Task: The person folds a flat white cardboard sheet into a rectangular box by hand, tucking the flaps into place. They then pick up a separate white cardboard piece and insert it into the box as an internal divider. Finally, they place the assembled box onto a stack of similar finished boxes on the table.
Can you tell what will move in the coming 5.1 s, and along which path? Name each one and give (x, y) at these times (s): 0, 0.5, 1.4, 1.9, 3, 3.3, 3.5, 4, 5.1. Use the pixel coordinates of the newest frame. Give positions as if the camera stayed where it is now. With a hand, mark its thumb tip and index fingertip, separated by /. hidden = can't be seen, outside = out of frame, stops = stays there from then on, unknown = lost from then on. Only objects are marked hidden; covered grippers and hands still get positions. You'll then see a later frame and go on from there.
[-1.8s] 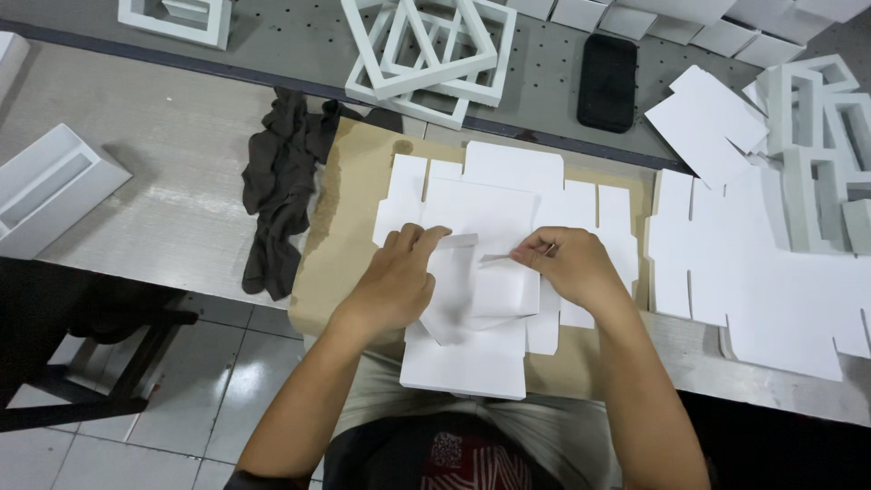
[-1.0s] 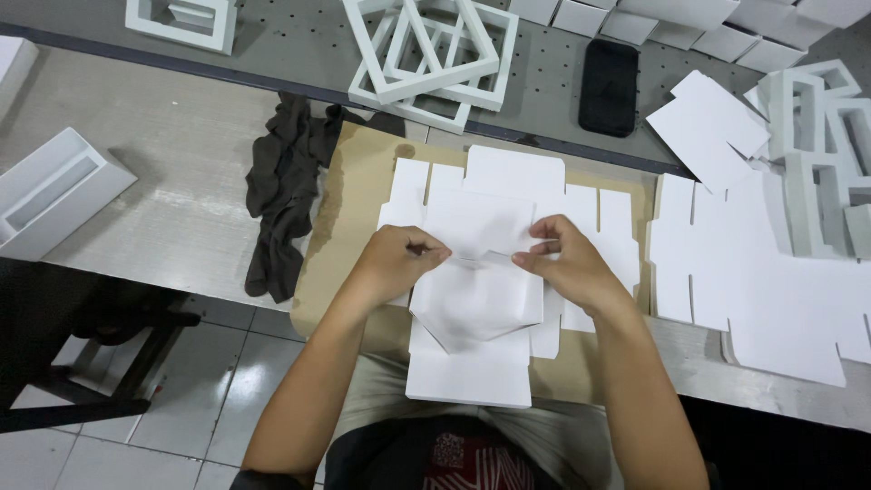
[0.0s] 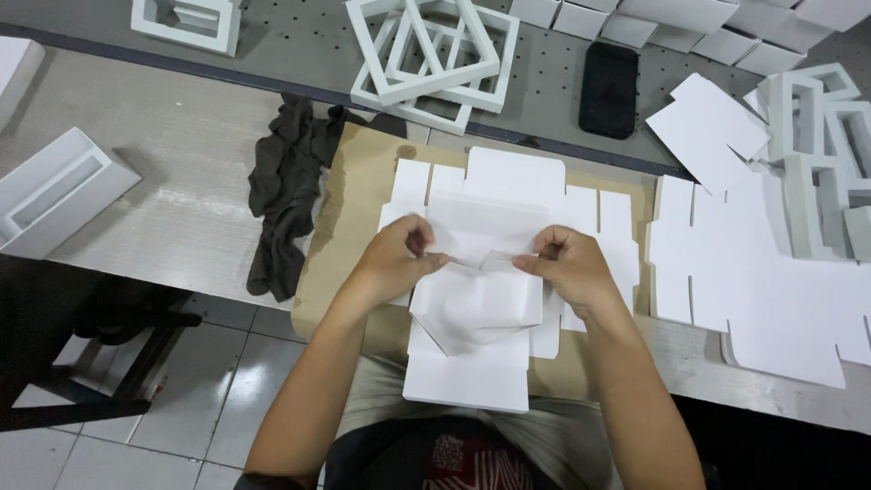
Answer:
white cardboard box: (476, 302) (475, 309) (475, 312) (473, 315) (475, 317) (476, 322) (478, 330) (498, 311) (494, 336)
left hand: (440, 260)/(433, 246) (440, 254)/(434, 255) (429, 264)/(442, 255) (423, 304)/(441, 273) (429, 255)/(438, 274) (426, 251)/(437, 270) (467, 278)/(486, 277) (474, 268)/(476, 274) (468, 279)/(478, 273)
right hand: (517, 263)/(531, 256) (521, 271)/(518, 263) (509, 271)/(519, 274) (518, 311)/(522, 292) (538, 275)/(520, 266) (547, 284)/(536, 277) (548, 284)/(537, 286) (536, 290)/(547, 235) (543, 288)/(530, 250)

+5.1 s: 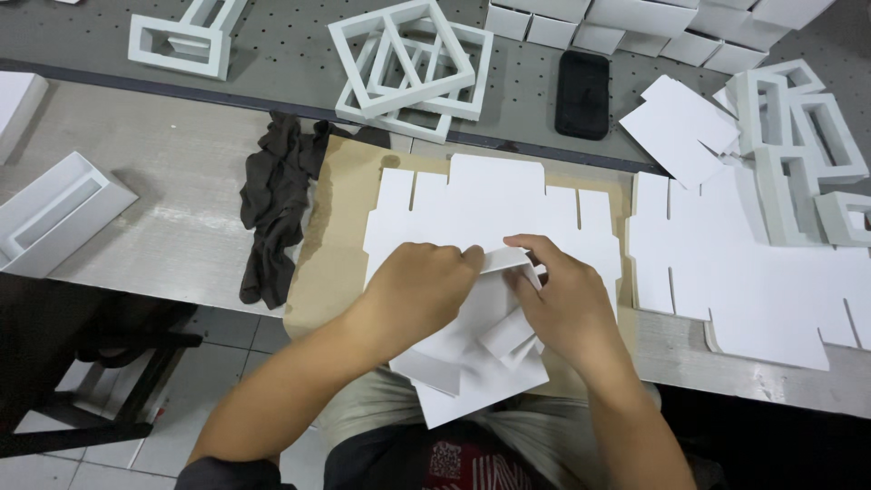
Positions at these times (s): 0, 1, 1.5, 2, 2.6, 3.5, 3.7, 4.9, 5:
white cardboard box: (474, 329) (481, 314) (484, 312) (479, 315) (471, 327) (493, 302) (441, 200) (493, 279) (493, 284)
left hand: (446, 275)/(456, 270) (453, 258)/(446, 268) (432, 273)/(450, 266) (440, 265)/(455, 255) (443, 268)/(450, 268) (455, 290)/(479, 219) (427, 233)/(352, 204) (448, 253)/(453, 246) (448, 253)/(451, 247)
right hand: (519, 280)/(506, 245) (542, 292)/(513, 242) (537, 287)/(518, 240) (529, 289)/(514, 245) (531, 298)/(504, 255) (521, 267)/(507, 241) (537, 274)/(577, 217) (533, 256)/(526, 252) (533, 251)/(523, 254)

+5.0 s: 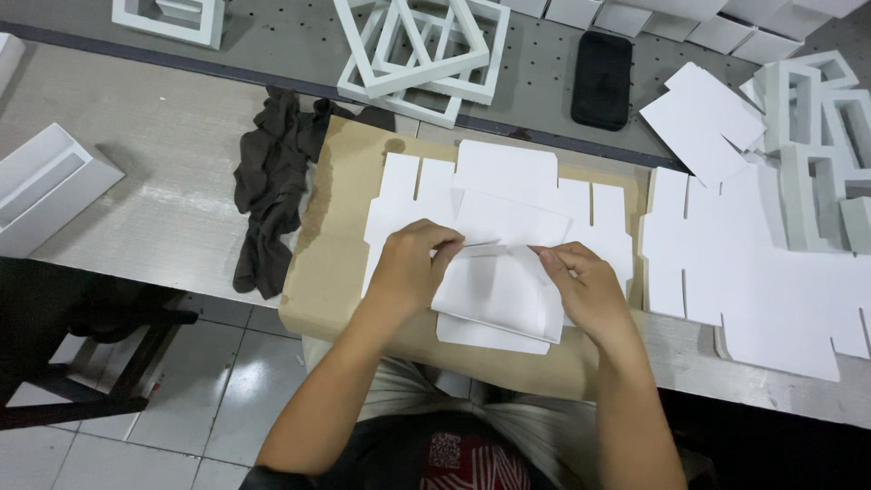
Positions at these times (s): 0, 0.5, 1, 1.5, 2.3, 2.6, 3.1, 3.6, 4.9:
white cardboard box: (501, 279) (501, 282) (500, 284) (503, 285) (499, 295) (499, 299) (501, 303) (502, 306) (485, 311)
left hand: (455, 246)/(459, 239) (454, 248)/(457, 246) (456, 248)/(458, 247) (454, 250)/(450, 237) (441, 263)/(458, 260) (459, 308)/(457, 275) (452, 273)/(458, 271) (477, 269)/(479, 272) (484, 277)/(480, 280)
right hand: (544, 246)/(533, 248) (531, 262)/(528, 263) (529, 272)/(532, 265) (538, 272)/(579, 229) (532, 327)/(529, 294) (547, 311)/(529, 300) (549, 289)/(535, 274) (538, 292)/(533, 277) (539, 292)/(526, 285)

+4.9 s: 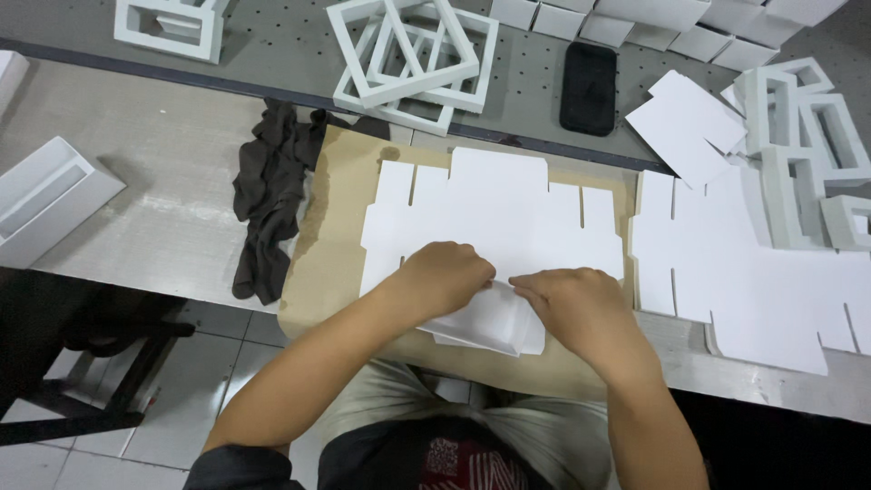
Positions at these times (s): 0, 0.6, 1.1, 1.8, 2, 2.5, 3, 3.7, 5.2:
white cardboard box: (479, 313) (474, 308) (476, 309) (473, 309) (473, 309) (490, 293) (493, 298) (498, 299) (487, 308)
left hand: (478, 280)/(474, 283) (495, 270)/(495, 271) (481, 277)/(478, 280) (497, 273)/(482, 281) (494, 275)/(483, 281) (455, 269)/(469, 264) (454, 284)/(465, 267) (446, 280)/(463, 265) (458, 252)/(457, 261)
right hand: (531, 292)/(518, 286) (524, 283)/(519, 278) (521, 282)/(523, 280) (520, 284)/(522, 280) (522, 286)/(524, 280) (533, 268)/(533, 251) (538, 284)/(539, 252) (542, 278)/(541, 250) (528, 289)/(513, 259)

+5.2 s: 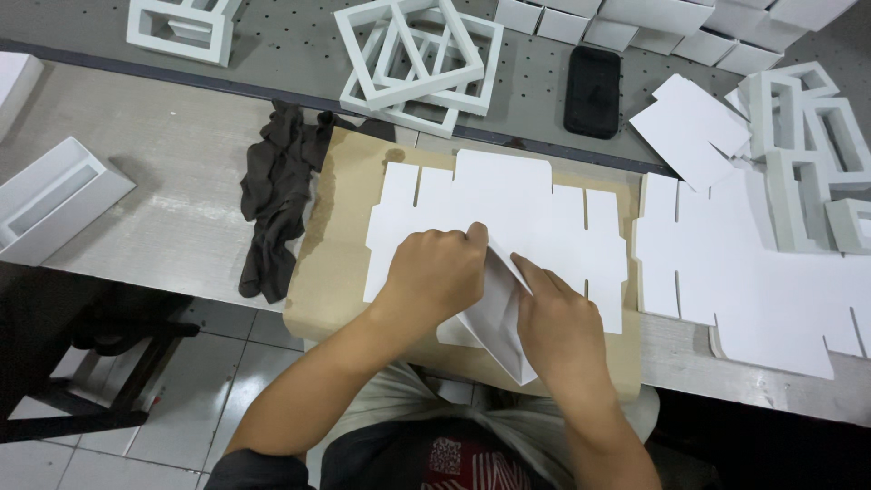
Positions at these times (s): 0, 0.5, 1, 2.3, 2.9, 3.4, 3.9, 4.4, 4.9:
white cardboard box: (493, 308) (487, 306) (477, 267) (530, 316) (508, 279) (505, 276) stops
flat white cardboard insert: (678, 146) (678, 146) (678, 146) (678, 146) (672, 131) (671, 137) (659, 138) (501, 275) (494, 277)
left hand: (464, 252)/(462, 261) (465, 251)/(482, 232) (442, 224)/(441, 197) (507, 353)/(522, 245) (474, 313)/(463, 223) (471, 309)/(460, 219) (471, 310)/(464, 228) stops
right hand: (533, 289)/(519, 259) (530, 296)/(515, 261) (490, 321)/(508, 238) (508, 255)/(521, 273) (676, 167)/(697, 146) (684, 163)/(718, 139) (679, 179)/(683, 152) (527, 310)/(519, 282) (506, 305)/(513, 290)

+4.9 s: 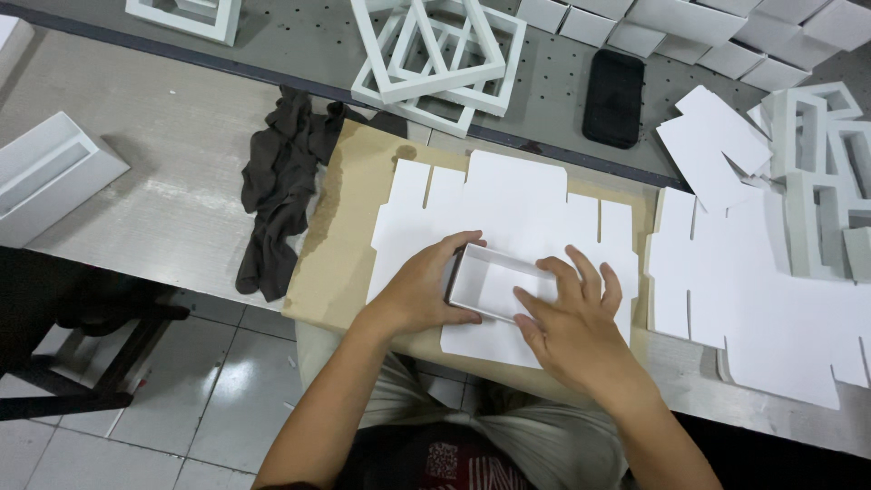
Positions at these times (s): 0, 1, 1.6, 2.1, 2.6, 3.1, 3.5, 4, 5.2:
white cardboard box: (512, 291) (516, 293) (508, 296) (515, 304) (517, 299) (522, 312) (515, 310) (529, 324) (528, 228)
white rectangular foam frame: (818, 225) (816, 224) (646, 253) (525, 304) (514, 298) (517, 317) (513, 326) (516, 355) (531, 228)
left hand: (480, 329)/(479, 233) (479, 324)/(469, 231) (477, 334)/(475, 243) (474, 334)/(480, 252) (467, 292)/(474, 249) (466, 297)/(482, 256) (454, 281)/(454, 252) (460, 329)/(469, 264) (501, 189)/(497, 209)
right hand: (517, 318)/(523, 301) (791, 254)/(820, 250) (655, 323)/(700, 287) (553, 352)/(556, 292) (542, 343)/(549, 271) (570, 308)/(583, 285) (554, 345)/(593, 275) (568, 350)/(586, 302) (546, 226)/(595, 169)

